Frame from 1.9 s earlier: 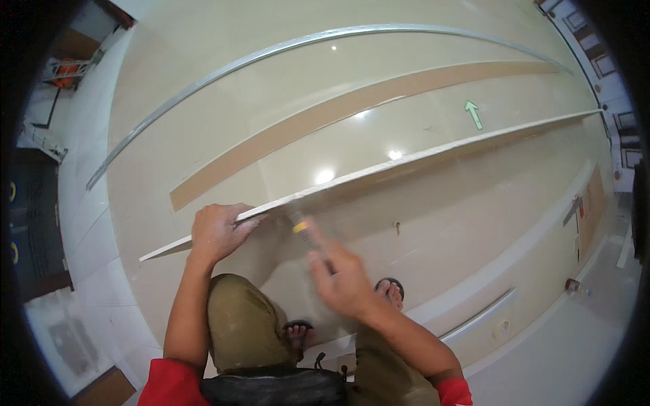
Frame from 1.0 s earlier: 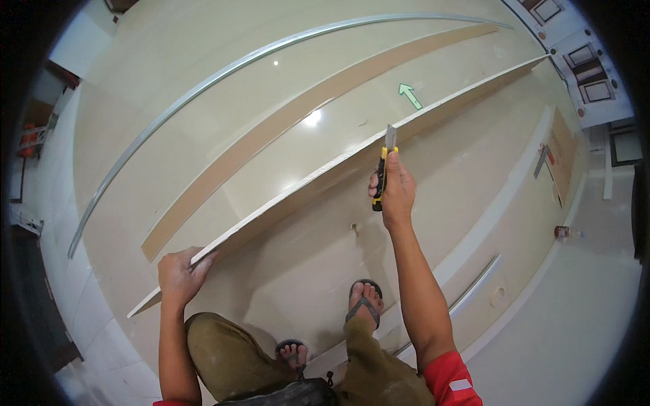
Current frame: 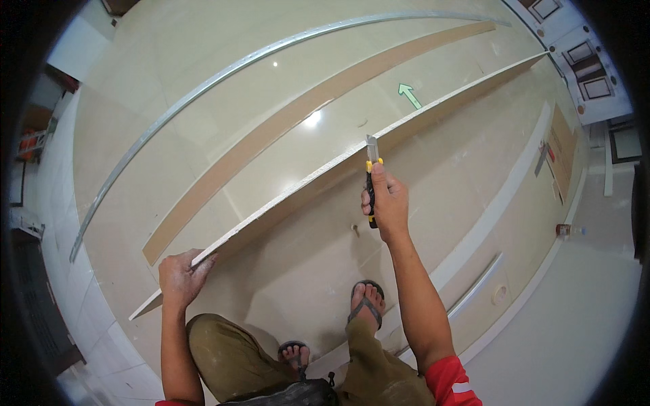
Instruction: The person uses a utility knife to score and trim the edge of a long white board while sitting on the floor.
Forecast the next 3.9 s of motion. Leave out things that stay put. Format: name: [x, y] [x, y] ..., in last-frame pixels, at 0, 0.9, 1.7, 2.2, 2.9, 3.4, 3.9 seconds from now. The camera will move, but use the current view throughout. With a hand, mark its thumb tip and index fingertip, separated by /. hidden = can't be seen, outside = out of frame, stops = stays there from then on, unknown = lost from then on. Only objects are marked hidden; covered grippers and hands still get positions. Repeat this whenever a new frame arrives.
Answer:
yellow and black utility knife: [373, 177] [366, 177] [361, 180] [358, 188] [376, 162] [311, 227] [355, 185]
long white board: [345, 164] [342, 164] [340, 167] [337, 170] stops
right hand: [376, 162]/[368, 189] [370, 163]/[362, 189] [364, 169]/[355, 193] [359, 178]/[352, 200] [354, 152]/[356, 162] [289, 235]/[303, 229] [356, 165]/[346, 179]

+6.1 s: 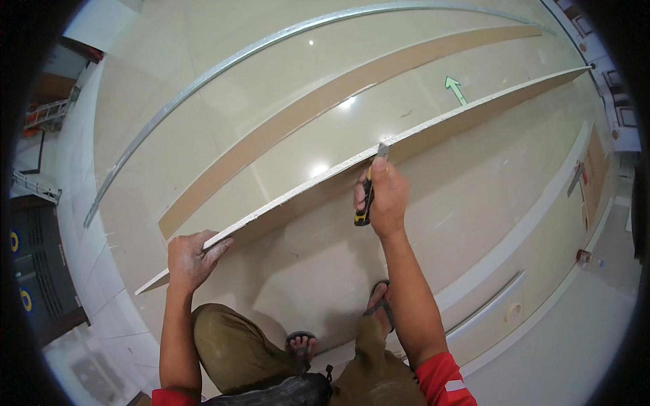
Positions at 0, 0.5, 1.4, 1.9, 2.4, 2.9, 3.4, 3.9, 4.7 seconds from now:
yellow and black utility knife: [370, 184] [366, 185] [366, 188] [390, 186] [383, 194] [312, 296] [358, 196] [348, 197] [341, 200]
long white board: [366, 161] [364, 162] [358, 169] [356, 172] [354, 171] [355, 172] [351, 173] [350, 174] [341, 181]
right hand: [380, 159]/[366, 183] [373, 162]/[360, 186] [372, 168]/[361, 186] [363, 171]/[376, 158] [358, 178]/[369, 169] [301, 298]/[294, 287] [360, 184]/[355, 189] [348, 183]/[347, 195] [339, 189]/[338, 201]

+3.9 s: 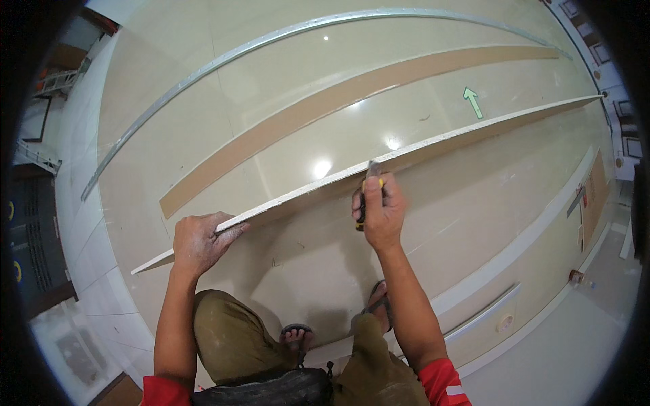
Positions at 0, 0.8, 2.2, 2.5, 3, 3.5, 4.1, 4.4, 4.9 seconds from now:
yellow and black utility knife: [368, 193] [361, 195] [374, 199] [386, 191] [347, 222] [361, 197] [357, 197] [354, 199] [342, 209]
long white board: [369, 171] [359, 176] stops
right hand: [370, 179]/[366, 191] [360, 184]/[357, 195] [361, 189]/[360, 194] [360, 173]/[362, 181] [328, 201]/[339, 200] [363, 186]/[359, 192] [356, 186]/[354, 200] [350, 189]/[350, 202] [347, 193]/[338, 198]

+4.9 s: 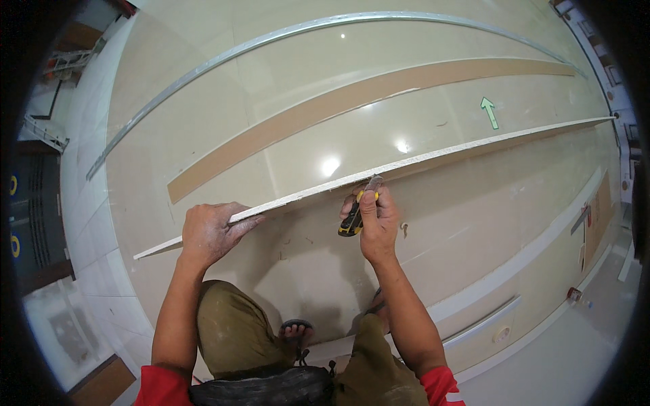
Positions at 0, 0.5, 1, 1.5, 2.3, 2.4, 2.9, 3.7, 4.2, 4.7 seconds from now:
yellow and black utility knife: [359, 208] [363, 220] [324, 216] [329, 216] [341, 213] [340, 211] [362, 208] [362, 203] [372, 202] [399, 207]
long white board: [373, 176] [365, 181] [347, 185] [349, 185] [354, 183] [355, 183] [361, 181] [365, 177] stops
right hand: [365, 192]/[355, 196] [366, 208]/[355, 206] [308, 228]/[320, 204] [314, 220]/[330, 201] [329, 214]/[345, 198] [325, 218]/[339, 200] [348, 208]/[365, 192] [346, 209]/[361, 192] [362, 205]/[377, 190] [374, 190]/[377, 188]

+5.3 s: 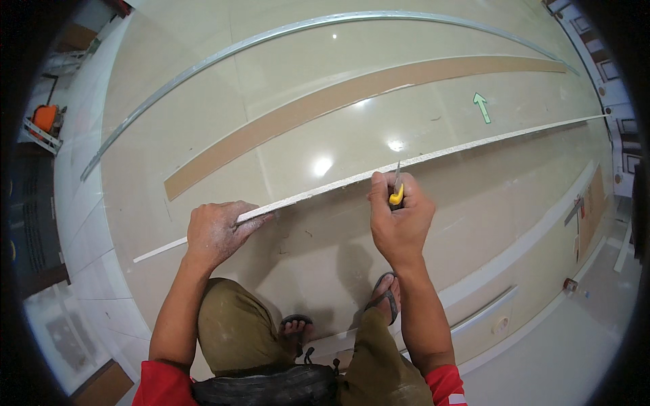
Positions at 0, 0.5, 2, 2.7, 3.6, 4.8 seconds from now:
yellow and black utility knife: [396, 195] [372, 208] [388, 195] [407, 200] [339, 235] [317, 204]
long white board: [366, 177] [360, 180] [351, 180] [355, 178] [333, 186] [339, 182]
left hand: [265, 219]/[254, 213] [266, 219]/[257, 213] [263, 219]/[254, 211] [265, 218]/[258, 210] [264, 217]/[255, 210] [213, 230]/[196, 231]
right hand: [375, 177]/[378, 189] [339, 194]/[346, 199] [362, 179]/[359, 193] [382, 184]/[396, 178] [320, 245]/[319, 237] [314, 201]/[307, 200]

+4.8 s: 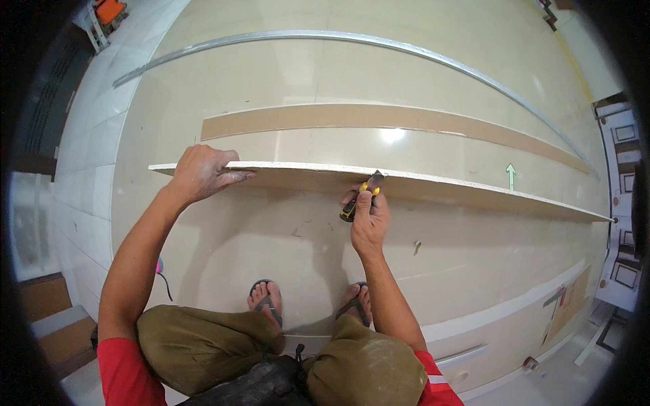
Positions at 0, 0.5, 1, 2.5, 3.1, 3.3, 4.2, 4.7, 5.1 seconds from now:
yellow and black utility knife: [363, 196] [360, 194] [356, 195] [351, 198] [378, 209] [376, 205] [338, 222] [353, 200] [345, 201]
long white board: [389, 185] [389, 185] [386, 185] [381, 185] [365, 183] [367, 182] [373, 183] [385, 185] [382, 185]
right hand: [363, 191]/[354, 189] [360, 188]/[349, 186] [358, 189]/[347, 188] [353, 191]/[342, 190] [378, 195]/[380, 176] [385, 192]/[378, 169] [321, 224]/[326, 220] [359, 191]/[350, 190] [350, 191]/[341, 190]

